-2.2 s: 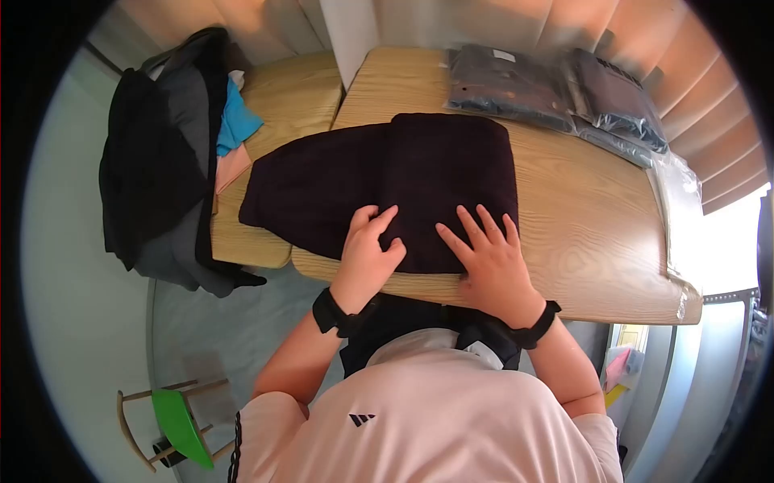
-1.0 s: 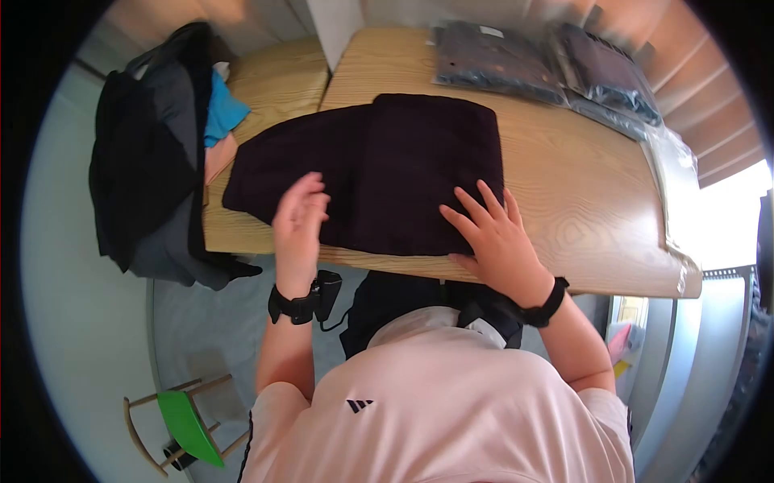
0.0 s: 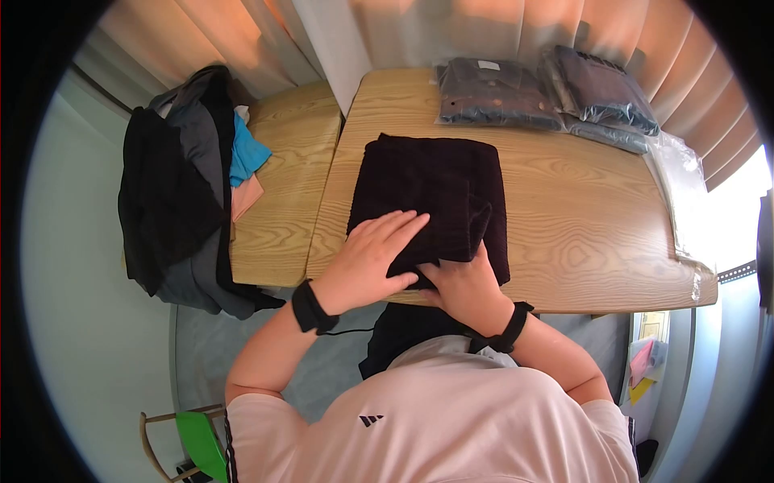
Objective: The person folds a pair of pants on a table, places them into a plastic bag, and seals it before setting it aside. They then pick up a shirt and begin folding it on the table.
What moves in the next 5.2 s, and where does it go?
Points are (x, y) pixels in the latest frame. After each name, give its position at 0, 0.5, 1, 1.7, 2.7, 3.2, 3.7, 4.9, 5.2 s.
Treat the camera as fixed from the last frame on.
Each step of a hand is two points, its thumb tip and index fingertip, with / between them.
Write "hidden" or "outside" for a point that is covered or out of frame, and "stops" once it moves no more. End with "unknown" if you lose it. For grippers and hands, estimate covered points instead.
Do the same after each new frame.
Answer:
dark purple pants: (426, 205) (389, 208) (393, 212) (470, 215) (470, 216) (482, 210) (511, 221) stops
left hand: (410, 274)/(426, 216) (297, 229)/(285, 209) (400, 277)/(414, 272) (438, 287)/(449, 262) (541, 251)/(537, 240) (555, 257)/(557, 240) (553, 258)/(552, 243) stops
right hand: (428, 297)/(417, 260) (420, 288)/(420, 239) (475, 244)/(475, 216) (586, 291)/(572, 293) (588, 176)/(590, 177) (599, 170)/(599, 173) (618, 288)/(622, 241) (611, 242)/(605, 211) (616, 239)/(624, 215)

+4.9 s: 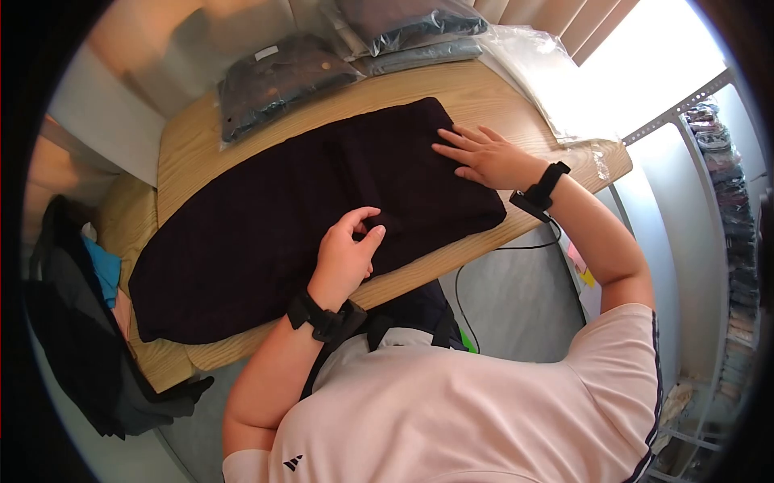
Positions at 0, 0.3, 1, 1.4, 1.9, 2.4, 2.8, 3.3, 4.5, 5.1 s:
dark purple pants: (322, 215) (322, 215) (295, 222) (288, 227) (229, 256) (217, 265) (230, 254) (202, 255) (220, 253) (290, 215)
left hand: (380, 229)/(376, 214) (379, 230)/(376, 215) (372, 236)/(371, 213) (304, 319)/(300, 279) (311, 336)/(303, 314) (236, 354)/(240, 346) (132, 330)/(150, 320) (109, 291)/(99, 265) (154, 304)/(139, 286) (244, 296)/(234, 263)
right hand: (463, 172)/(439, 141) (465, 167)/(467, 134) (437, 202)/(427, 198) (423, 213)/(425, 204) (299, 293)/(262, 271) (293, 291)/(259, 276) (295, 309)/(252, 289) (299, 311)/(255, 287) (287, 282)/(256, 250) (363, 228)/(368, 201)

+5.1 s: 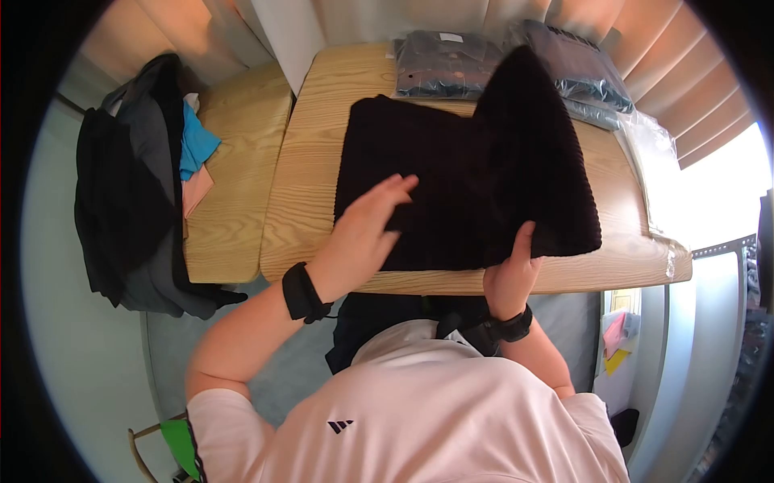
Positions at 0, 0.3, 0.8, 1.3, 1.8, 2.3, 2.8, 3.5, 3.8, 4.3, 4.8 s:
dark purple pants: (466, 184) (469, 184) (481, 194) (489, 198) (486, 195) (486, 195) (486, 195) (418, 172) (413, 176) (410, 168) (416, 112)
left hand: (394, 230)/(407, 196) (427, 252)/(445, 184) (445, 246)/(479, 191) (452, 236)/(479, 183) (440, 221)/(473, 176) (446, 227)/(480, 184) (443, 226)/(482, 184) (442, 269)/(457, 247) (369, 182)/(376, 144) (346, 152)/(363, 144) (376, 141)/(364, 89)
right hand: (526, 224)/(529, 206) (540, 224)/(535, 204) (571, 232)/(554, 215) (531, 242)/(549, 215) (514, 231)/(526, 210) (599, 238)/(613, 237) (557, 230)/(555, 219) (451, 228)/(432, 181) (451, 228)/(431, 181) (411, 249)/(383, 214) (440, 252)/(438, 190)

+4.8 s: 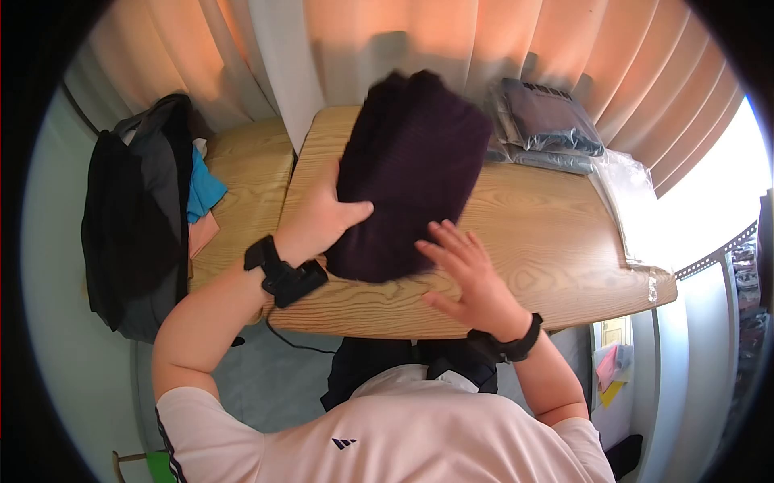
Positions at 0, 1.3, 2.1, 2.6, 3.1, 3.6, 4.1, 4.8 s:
dark purple pants: (405, 179) (411, 261) (436, 243) (465, 224) (463, 223) (462, 224) (460, 223) (438, 236)
clear plastic zip bag: (631, 208) (631, 208) (631, 208) (636, 201) (653, 207) (636, 232) (640, 216) (588, 189)
left hand: (372, 205)/(362, 158) (387, 317)/(414, 260) (401, 283)/(391, 260) (445, 251)/(428, 238) (447, 250)/(427, 243) (447, 251)/(428, 244) (446, 250)/(428, 244) (445, 244)/(426, 220)
right hand: (426, 297)/(423, 245) (438, 296)/(431, 260) (625, 251)/(631, 249) (629, 249)/(632, 249) (663, 243)/(661, 246) (594, 270)/(603, 258) (630, 247)/(628, 246) (570, 248)/(565, 243)

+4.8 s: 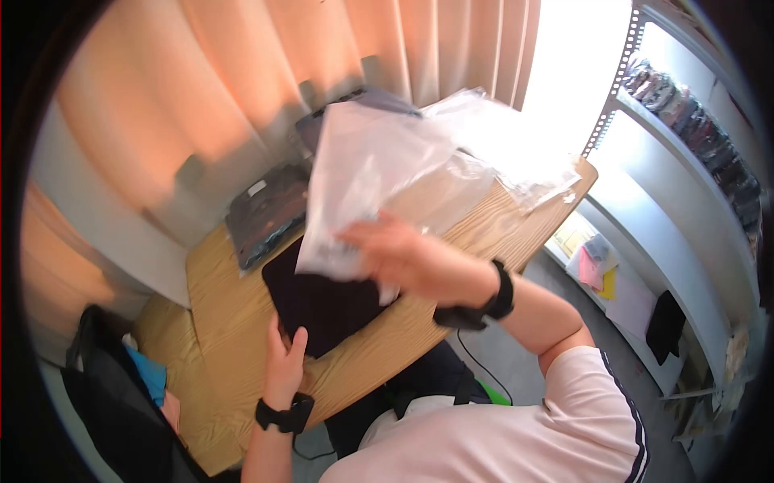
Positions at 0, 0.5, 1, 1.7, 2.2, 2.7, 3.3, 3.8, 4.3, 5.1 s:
dark purple pants: (329, 299) (365, 260) (365, 260) (358, 258) (442, 241) (379, 335) (366, 358) (349, 321) (340, 323) (332, 300)
clear plastic zip bag: (381, 187) (294, 313) (243, 345) (229, 361) (233, 357) (231, 357) (225, 355) (219, 364) (217, 361) (209, 370)
left hand: (300, 328)/(284, 312) (274, 368)/(261, 349) (204, 394)/(210, 381) (233, 433)/(215, 419) (278, 420)/(269, 411) (267, 415)/(263, 395) (258, 416)/(240, 384) (277, 416)/(252, 386) (256, 410)/(244, 384) (257, 402)/(238, 374)
right hand: (377, 272)/(367, 272) (323, 390)/(310, 376) (404, 262)/(423, 237) (359, 248)/(366, 253) (489, 267)/(469, 257) (414, 356)/(387, 333) (355, 350)/(352, 342) (362, 321)/(358, 318) (355, 332)/(351, 295) (283, 379)/(259, 368)

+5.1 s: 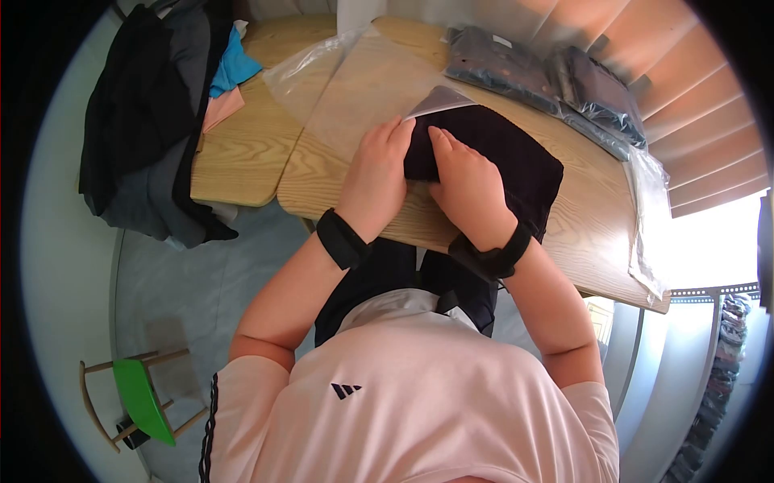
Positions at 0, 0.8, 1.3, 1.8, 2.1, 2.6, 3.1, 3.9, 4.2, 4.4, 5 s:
dark purple pants: (490, 163) (481, 150) (486, 145) (482, 139) (476, 131) (462, 137) (451, 151) (417, 161) (416, 151) (421, 151) (394, 149)
clear plastic zip bag: (363, 91) (374, 77) (378, 76) (377, 76) (374, 65) (354, 92) (358, 86) (350, 65) (356, 56) (383, 57) (361, 84)
left hand: (386, 161)/(413, 121) (369, 147)/(364, 138) (394, 142)/(393, 135) (384, 144)/(384, 135) (377, 111)/(368, 108) (388, 169)/(380, 164) (394, 161)/(389, 123) (426, 104)/(428, 102) (437, 87)/(434, 89) (452, 100)/(450, 102) (301, 138)/(287, 158)
right hand: (438, 170)/(437, 138) (429, 157)/(427, 120) (425, 147)/(425, 116) (421, 155)/(432, 133) (415, 138)/(429, 119) (404, 149)/(410, 128) (533, 154)/(529, 152) (466, 193)/(462, 169) (459, 191)/(464, 162) (456, 187)/(462, 155) (434, 195)/(411, 179)

